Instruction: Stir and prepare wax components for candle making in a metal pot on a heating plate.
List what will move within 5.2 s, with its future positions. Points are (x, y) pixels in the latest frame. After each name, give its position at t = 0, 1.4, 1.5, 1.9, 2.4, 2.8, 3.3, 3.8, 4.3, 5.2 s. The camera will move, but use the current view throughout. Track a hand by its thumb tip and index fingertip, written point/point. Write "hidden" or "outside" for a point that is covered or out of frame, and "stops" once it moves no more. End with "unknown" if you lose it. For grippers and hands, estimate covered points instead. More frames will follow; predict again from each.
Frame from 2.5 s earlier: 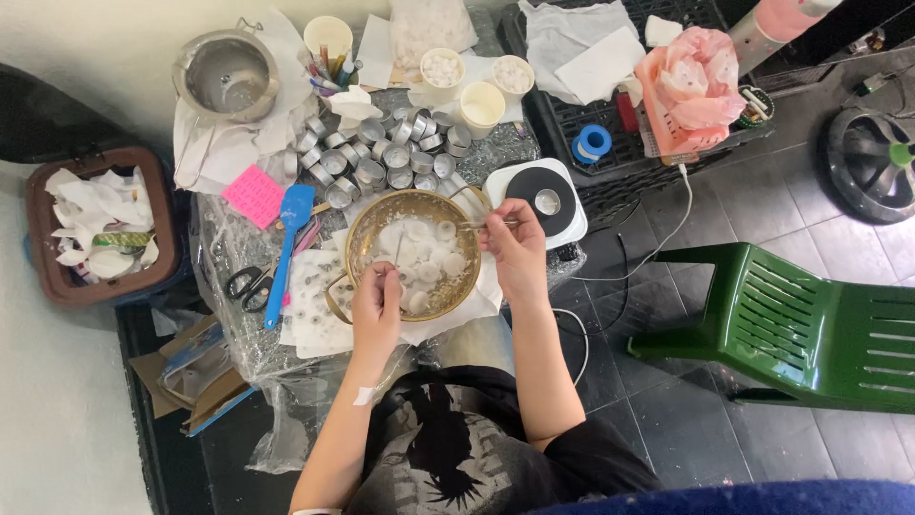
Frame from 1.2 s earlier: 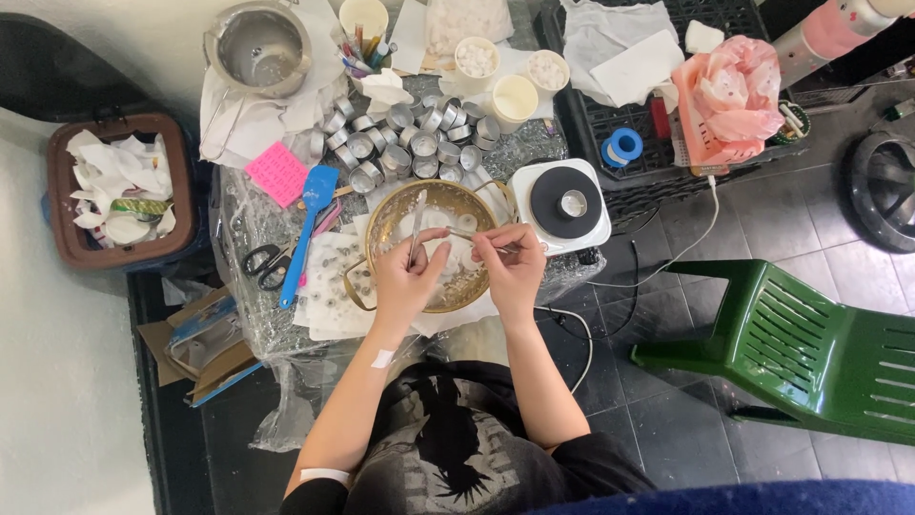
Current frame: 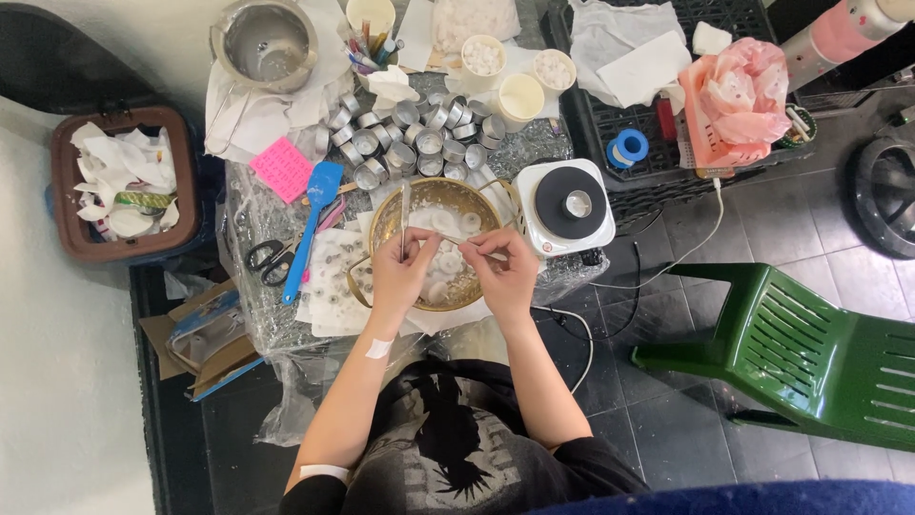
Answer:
metal tweezers: (469, 248) (483, 239) (515, 239) (618, 223) (603, 213) (595, 219) (451, 235) (460, 222) (464, 221) (470, 222)
thin metal knife: (405, 217) (401, 222) (398, 232) (391, 237) (378, 239) (379, 238) (376, 238) (377, 232) (375, 232) (383, 232)
aluminium tealight cup: (578, 203) (578, 203) (578, 203) (578, 203) (578, 203) (565, 202) (419, 251) (424, 241) (428, 230) (438, 230)
left hand: (436, 241)/(437, 242) (420, 246)/(409, 240) (419, 247)/(408, 235) (399, 248)/(406, 249) (384, 249)/(393, 252) (387, 248)/(393, 253) (384, 248)/(393, 253) (380, 248)/(394, 251) (376, 248)/(380, 264) (384, 251)/(387, 262)
right hand: (465, 248)/(483, 250) (480, 247)/(491, 234) (506, 243)/(514, 238) (608, 224)/(625, 219) (592, 213)/(607, 212) (584, 217)/(599, 220) (450, 231)/(461, 221) (456, 226)/(465, 218) (467, 217)/(469, 218) (476, 219)/(476, 223)

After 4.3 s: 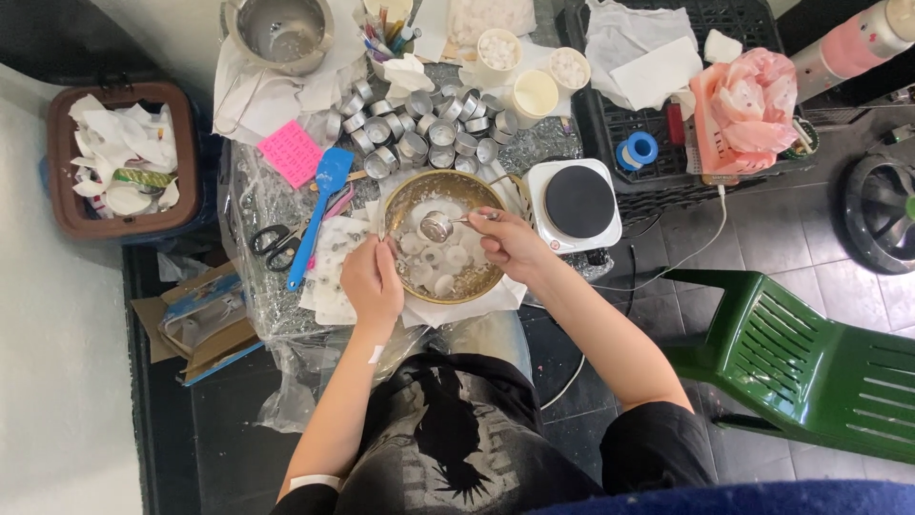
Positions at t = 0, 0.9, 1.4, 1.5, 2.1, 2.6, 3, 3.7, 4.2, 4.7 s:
metal tweezers: (472, 219) (478, 221) (476, 219) (476, 218) (476, 218) (474, 218) (475, 218) (477, 221) (450, 186) (439, 120)
thin metal knife: (385, 226) (392, 226) (399, 225) stops
aluminium tealight cup: (436, 226) (447, 227) (445, 225) (445, 224) (445, 224) (442, 222) (442, 222) (444, 217) (431, 170) (417, 109)
left hand: (385, 242)/(388, 258) (392, 245)/(395, 257) (397, 246)/(397, 252) (398, 246)/(397, 252) (399, 247)/(396, 254) stops
right hand: (475, 216)/(477, 216) (484, 218)/(484, 222) (485, 216)/(486, 214) (485, 216)/(487, 214) (484, 216)/(488, 215) (483, 215)/(487, 214) (484, 215)/(489, 213) (475, 225)/(492, 219) (453, 190)/(465, 190) (428, 123)/(441, 112)

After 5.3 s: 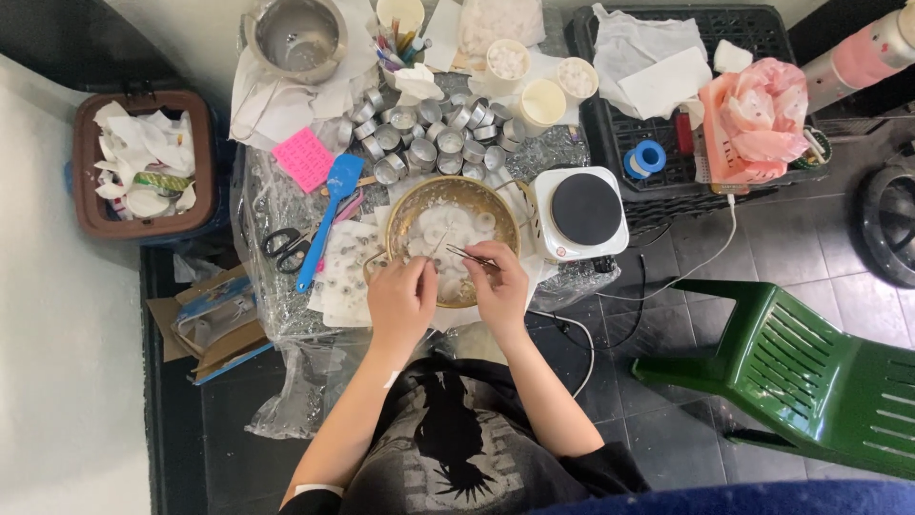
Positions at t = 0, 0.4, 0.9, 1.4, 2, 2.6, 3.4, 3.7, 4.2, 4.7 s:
metal tweezers: (469, 256) (480, 254) (492, 246) (473, 256) (486, 247) (488, 252) (472, 265) (437, 284) (343, 254) hidden
thin metal knife: (435, 250) (449, 259) (449, 255) (450, 255) (448, 262) (383, 290) hidden hidden hidden hidden
left hand: (431, 266)/(429, 270) (442, 274)/(438, 271) (439, 276)/(437, 278) (436, 276)/(435, 269) (434, 281)/(433, 282) (399, 270)/(400, 268) (416, 281)/(415, 272) (434, 293)/(429, 284) (348, 256)/(336, 257) (374, 277)/(356, 259)
right hand: (468, 263)/(472, 250) (476, 258)/(477, 250) (490, 249)/(494, 240) (473, 262)/(475, 252) (482, 256)/(486, 245) (496, 261)/(495, 249) (473, 278)/(485, 265) (440, 297)/(448, 284) (489, 288)/(507, 301) (487, 290)/(480, 293)

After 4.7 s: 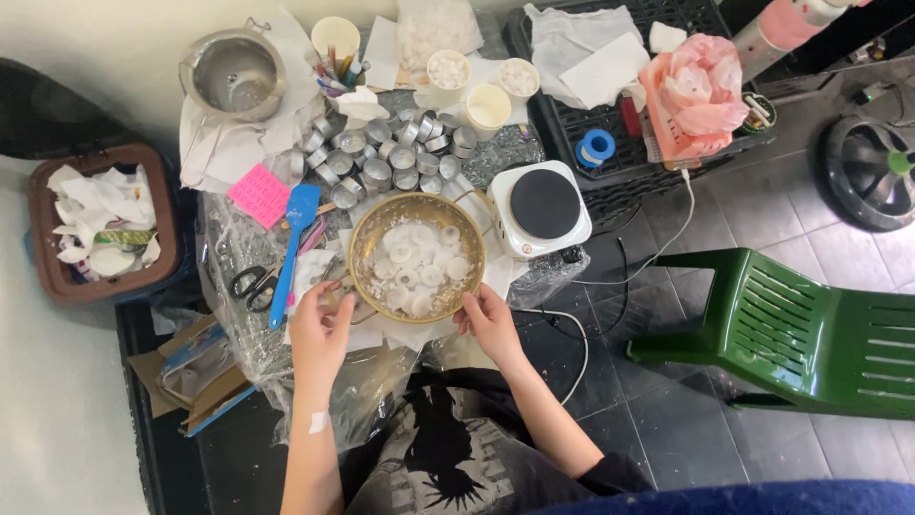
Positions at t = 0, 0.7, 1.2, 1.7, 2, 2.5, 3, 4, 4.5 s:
brass two-handled pot: (416, 256) (411, 234) (419, 240) (375, 232) (374, 242) (395, 245) (407, 247) (376, 225) (400, 246)
left hand: (350, 299)/(330, 283) (330, 282)/(318, 257) (337, 291)/(338, 257) (294, 299)/(303, 260) (292, 302)/(304, 269) (315, 301)/(332, 274) (328, 300)/(347, 272) (293, 274)/(319, 252) (292, 280)/(309, 250)
right hand: (466, 296)/(460, 300) (462, 293)/(457, 296) (446, 285)/(446, 264) (469, 271)/(476, 252) (439, 273)/(457, 240) (415, 272)/(419, 254) (434, 256)/(445, 237) (445, 248)/(453, 223) (471, 236)/(436, 225)

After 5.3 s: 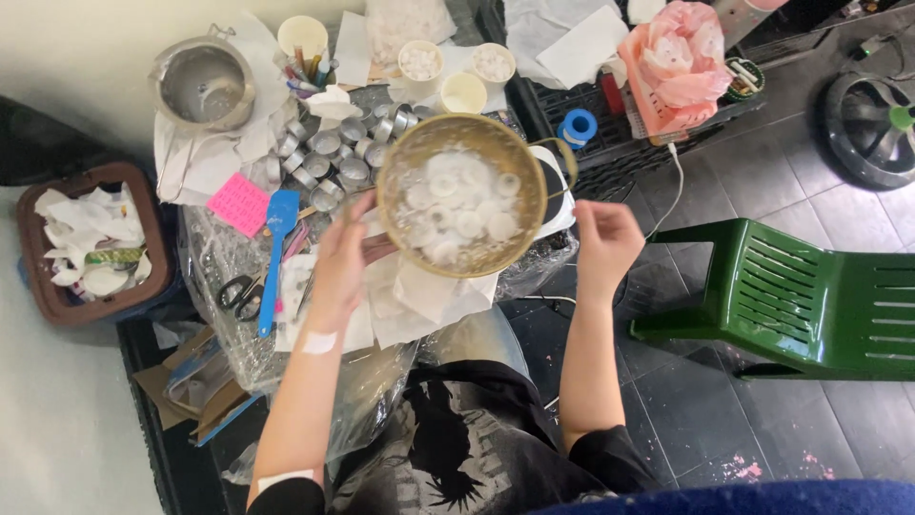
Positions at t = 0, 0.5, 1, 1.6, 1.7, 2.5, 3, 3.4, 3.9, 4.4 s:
brass two-handled pot: (460, 195) (543, 174) (532, 171) (540, 178) stops
blue silicone spatula: (276, 253) (276, 253) (276, 253) (276, 253) (276, 253) (286, 241) (291, 236) (401, 280) (457, 267) (509, 238)
left hand: (361, 223)/(374, 193) (454, 180)/(469, 172) (450, 176)/(444, 170) (352, 280)/(356, 247) (369, 280)/(364, 246) (293, 261)/(279, 259) (315, 262)/(312, 259) (401, 288)/(421, 289) (451, 285)/(445, 272) (488, 262)/(481, 246)
right hand: (585, 203)/(586, 205) (632, 172)/(639, 166) (616, 184)/(623, 179) (486, 248)/(485, 243) (426, 267)/(424, 240) (437, 268)/(415, 262) (412, 283)/(402, 274) (433, 290)/(418, 274) (532, 233)/(519, 223) (539, 218)/(529, 218)

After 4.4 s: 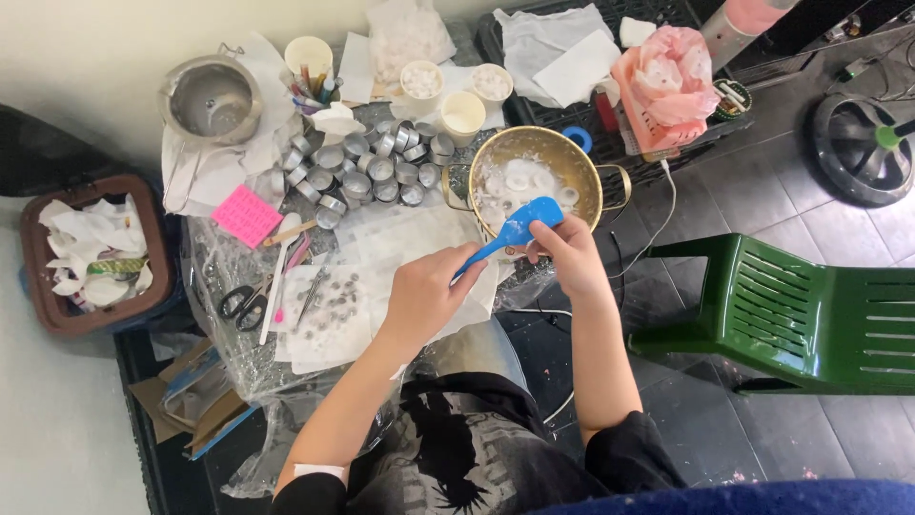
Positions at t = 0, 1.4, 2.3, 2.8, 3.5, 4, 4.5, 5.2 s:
blue silicone spatula: (503, 239) (515, 205) (521, 195) (519, 198) (518, 198) (518, 204) (523, 214) (533, 249)
left hand: (484, 265)/(477, 250) (493, 239)/(487, 226) (499, 228)/(494, 215) (497, 227)/(491, 217) (496, 231)/(489, 222) (497, 235)/(490, 226) (502, 248)/(504, 224) (520, 255)/(537, 244)
right hand: (534, 224)/(524, 225) (530, 204)/(527, 193) (525, 204)/(534, 184) (537, 213)/(541, 206) (518, 209)/(527, 192) (519, 213)/(525, 203) (535, 220)/(557, 216) (573, 245)/(566, 224)

